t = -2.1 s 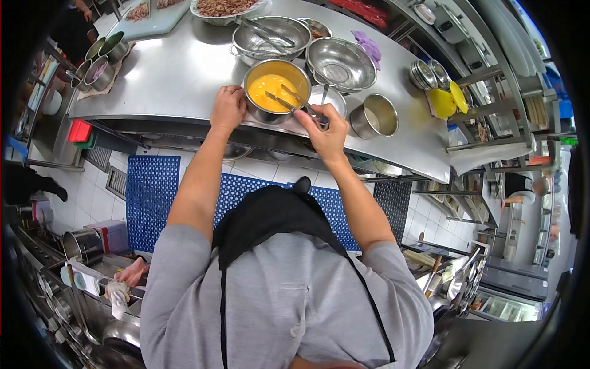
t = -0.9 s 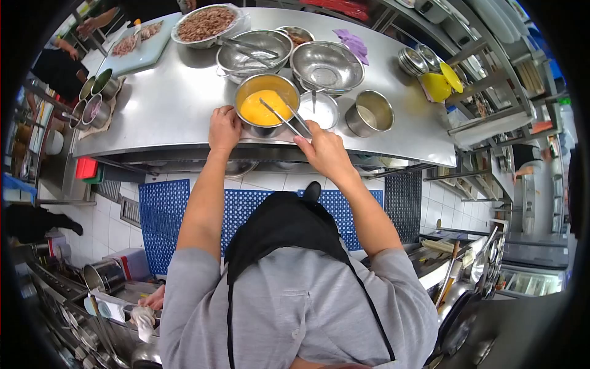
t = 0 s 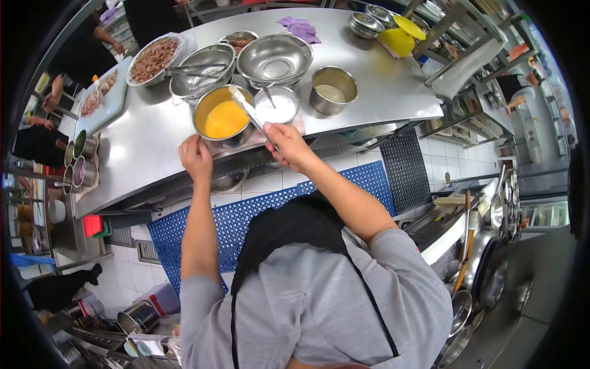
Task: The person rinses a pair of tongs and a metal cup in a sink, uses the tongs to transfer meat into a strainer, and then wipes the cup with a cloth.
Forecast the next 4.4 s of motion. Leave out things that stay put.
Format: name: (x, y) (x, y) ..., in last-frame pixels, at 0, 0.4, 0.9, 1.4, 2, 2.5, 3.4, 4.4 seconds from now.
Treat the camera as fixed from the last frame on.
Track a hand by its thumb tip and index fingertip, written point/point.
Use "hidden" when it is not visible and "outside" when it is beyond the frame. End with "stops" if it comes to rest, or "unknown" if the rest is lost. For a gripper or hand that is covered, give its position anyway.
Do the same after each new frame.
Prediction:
metal tongs: (252, 113) (343, 115) (420, 140) (467, 160) (500, 155) (502, 154) (523, 158) (524, 155)
steel cup with yellow residue: (333, 90) (333, 90) (327, 87) (383, 79) (480, 139) (486, 148) (515, 158) (518, 153)
left hand: (201, 141)/(199, 137) (297, 183)/(298, 177) (315, 90)/(311, 98) (372, 73)/(373, 74) (475, 131)/(475, 129) (483, 138)/(483, 138) (514, 150)/(513, 149) (517, 149)/(517, 149)
right hand: (266, 126)/(260, 132) (354, 126)/(335, 134) (424, 154)/(411, 158) (469, 167)/(460, 163) (503, 161)/(494, 160) (502, 159)/(503, 164) (522, 159)/(523, 162) (524, 157)/(525, 159)

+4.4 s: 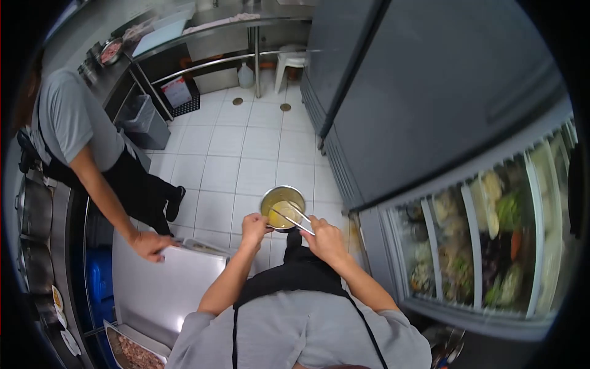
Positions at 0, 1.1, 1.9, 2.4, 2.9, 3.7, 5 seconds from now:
metal tongs: (297, 218) (246, 24) (234, 2) (238, 6) (235, 6) (233, 5) (220, 20)
steel cup with yellow residue: (282, 208) (237, 17) (214, 10) (218, 35) (212, 15) stops
left hand: (267, 217)/(267, 220) (230, 34)/(228, 35) (208, 21)/(208, 22) (212, 41)/(211, 43) (212, 4)/(212, 2) (215, 1)/outside (215, 22)/(215, 22)
right hand: (304, 233)/(313, 218) (252, 28)/(256, 25) (239, 1)/(241, 4) (240, 3)/(242, 8) (239, 4)/(241, 7) (236, 3)/(238, 7) (220, 16)/(225, 18)

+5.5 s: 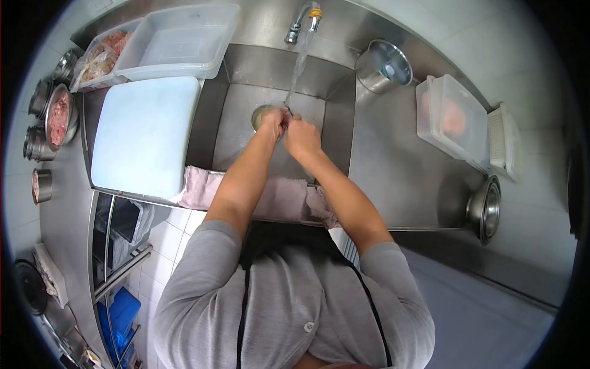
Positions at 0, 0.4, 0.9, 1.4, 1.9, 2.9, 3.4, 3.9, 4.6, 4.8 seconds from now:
metal tongs: (288, 114) (281, 126) (265, 117) (282, 116) (298, 132) (273, 137) (274, 121) (273, 106) (276, 140) (275, 133)
blue and green scrub sponge: (388, 72) (388, 72) (388, 72) (388, 72) (388, 72) (385, 61) (391, 63) (279, 108) stops
left hand: (282, 106)/(286, 111) (284, 121)/(289, 124) (270, 130)/(271, 126) (278, 106)/(288, 124) (289, 91)/(294, 98) (268, 121)/(278, 128) (264, 109)/(280, 114) (279, 106)/(293, 106) (283, 124)/(286, 130) (274, 141)/(272, 138)
right hand: (288, 134)/(297, 125) (292, 120)/(296, 124) (272, 105)/(270, 107) (288, 86)/(274, 95) (287, 112)/(285, 111) (384, 63)/(386, 61) (388, 60)/(390, 55) (273, 115)/(283, 103) (274, 112)/(279, 109) (272, 113)/(277, 106)

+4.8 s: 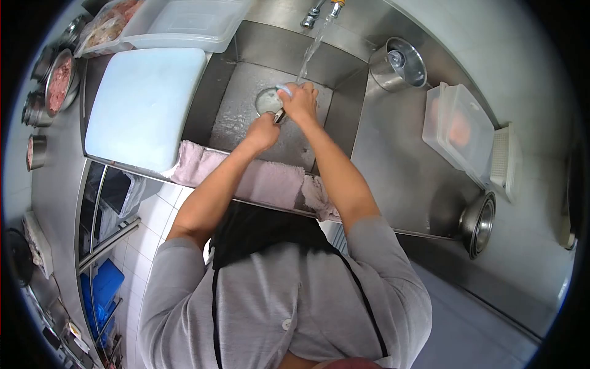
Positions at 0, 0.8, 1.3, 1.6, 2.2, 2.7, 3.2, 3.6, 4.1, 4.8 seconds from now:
metal tongs: (278, 116) (280, 105) (267, 112) (273, 105) (313, 95) (285, 94) (305, 85) (280, 74) (297, 90) (288, 81)
blue and green scrub sponge: (286, 90) (303, 84) (294, 90) (297, 82) (326, 98) (319, 70) (396, 58) (399, 66) (399, 66) hidden
left hand: (276, 124)/(274, 121) (284, 91)/(290, 106) (271, 121)/(273, 116) (284, 108)/(282, 109) (318, 74)/(328, 86) (292, 77)/(293, 90) (299, 73)/(302, 75) (286, 78)/(292, 78) (297, 76)/(298, 81) (317, 28)/(316, 12)
right hand: (278, 96)/(284, 89) (294, 86)/(303, 80) (293, 95)/(296, 87) (291, 84)/(298, 77) (329, 90)/(327, 92) (328, 58)/(333, 59) (404, 50)/(409, 54) (283, 74)/(280, 80) (294, 96)/(303, 86) (278, 83)/(280, 84)

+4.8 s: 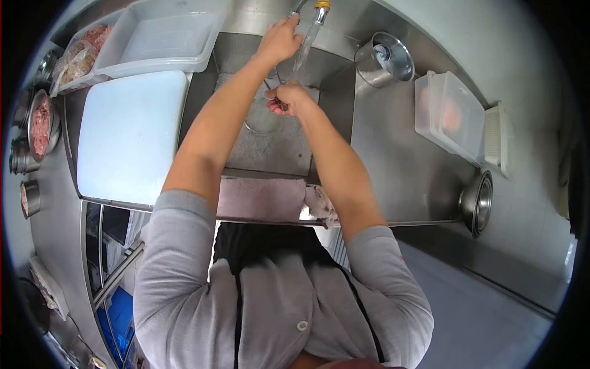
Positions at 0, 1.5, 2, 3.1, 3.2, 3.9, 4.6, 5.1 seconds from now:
metal tongs: (276, 92) (294, 122) (356, 130) (332, 153) (329, 156) (331, 348) outside outside
left hand: (300, 34)/(296, 16) (254, 85)/(262, 87) (243, 132)/(242, 102) (219, 121)/(239, 92) (237, 109)/(251, 76) (326, 354)/(320, 350) outside outside
right hand: (266, 96)/(268, 97) (304, 133)/(318, 123) (360, 143)/(368, 133) (316, 162)/(327, 158) (322, 175)/(333, 171) (318, 348)/(319, 340) outside/(306, 368) outside

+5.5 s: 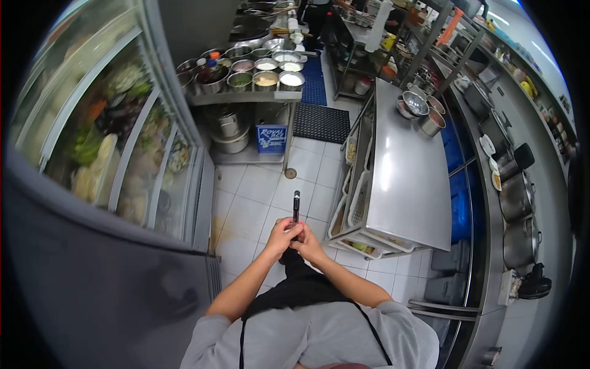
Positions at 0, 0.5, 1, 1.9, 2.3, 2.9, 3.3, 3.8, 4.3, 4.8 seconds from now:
metal tongs: (296, 212) (301, 153) (334, 117) (350, 62) (349, 51) (334, 58) (335, 37) (325, 30) (349, 15) (361, 12)
left hand: (300, 225)/(300, 223) (300, 160)/(298, 157) (332, 114)/(332, 117) (345, 63)/(347, 67) (330, 59)/(332, 62) (325, 60)/(325, 60) (330, 47)/(331, 48) (321, 30)/(321, 32) (308, 39)/(308, 40) (299, 42)/(299, 43)
right hand: (288, 244)/(290, 224) (291, 166)/(291, 159) (328, 125)/(330, 122) (350, 58)/(352, 62) (346, 51)/(346, 53) (335, 59)/(336, 61) (338, 39)/(338, 41) (328, 31)/(329, 34) (350, 16)/(354, 17) (364, 13)/(364, 14)

